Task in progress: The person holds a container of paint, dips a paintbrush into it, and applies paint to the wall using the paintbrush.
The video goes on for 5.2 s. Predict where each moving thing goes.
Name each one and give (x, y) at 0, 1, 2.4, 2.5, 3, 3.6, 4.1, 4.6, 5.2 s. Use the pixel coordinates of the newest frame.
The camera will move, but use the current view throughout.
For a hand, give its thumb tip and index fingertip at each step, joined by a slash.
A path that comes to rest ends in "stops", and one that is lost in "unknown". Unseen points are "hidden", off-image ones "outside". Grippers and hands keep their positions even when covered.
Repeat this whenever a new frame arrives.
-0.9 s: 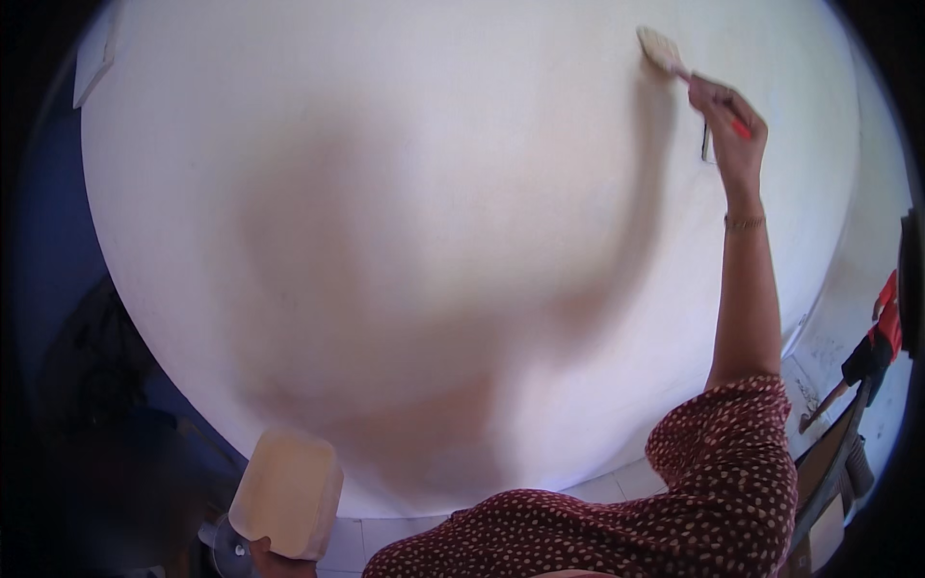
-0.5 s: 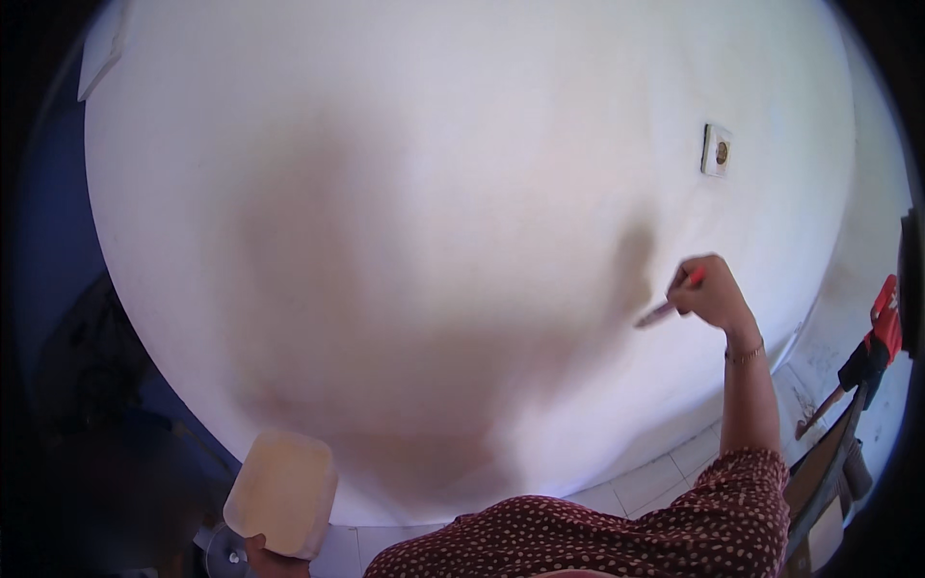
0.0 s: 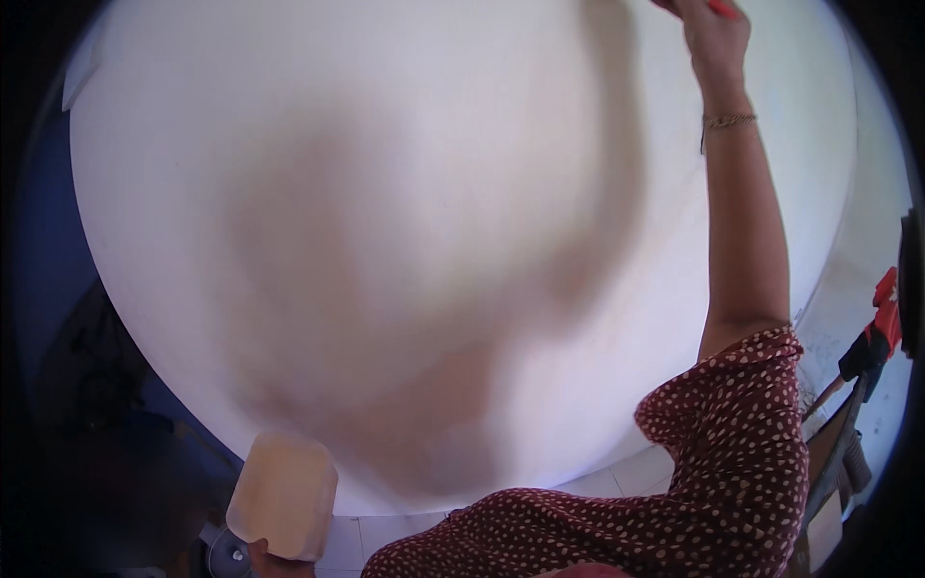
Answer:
paintbrush with red-tipped handle: (694, 3) hidden (495, 373) (488, 325) (443, 62) (428, 127) (422, 317) (484, 42) (499, 362)
left hand: (254, 535)/(262, 507) (244, 526)/(252, 495) (248, 529)/(259, 494) (248, 528)/(259, 494) (252, 528)/(262, 493) (253, 528)/(263, 492) (251, 531)/(259, 496) (254, 530)/(262, 495) (255, 518)/(262, 482)
right hand: outside outside (492, 363)/(503, 367) (480, 324)/(496, 329) (430, 84)/(433, 64) (412, 121)/(433, 123) (422, 349)/(416, 340) (479, 39)/(498, 47) (490, 359)/(506, 355)

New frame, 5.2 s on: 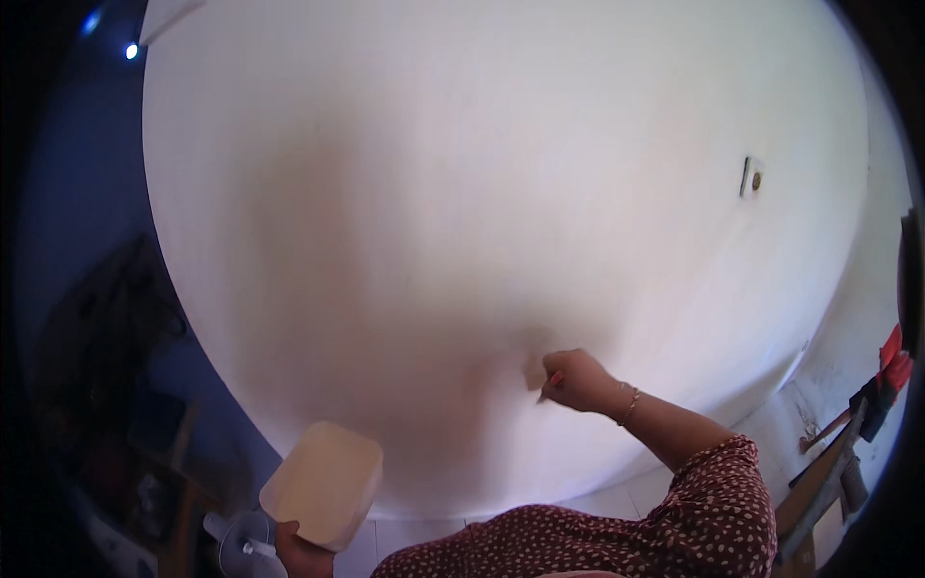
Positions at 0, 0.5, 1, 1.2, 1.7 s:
paintbrush with red-tipped handle: (546, 380) outside outside (656, 59) (603, 70)
left hand: (290, 521)/(298, 485) (301, 501)/(316, 472) (304, 517)/(310, 485) (303, 526)/(306, 491) (300, 522)/(301, 483)
right hand: (539, 377)/(553, 374) outside outside (660, 21)/(679, 40) (602, 75)/(623, 77)

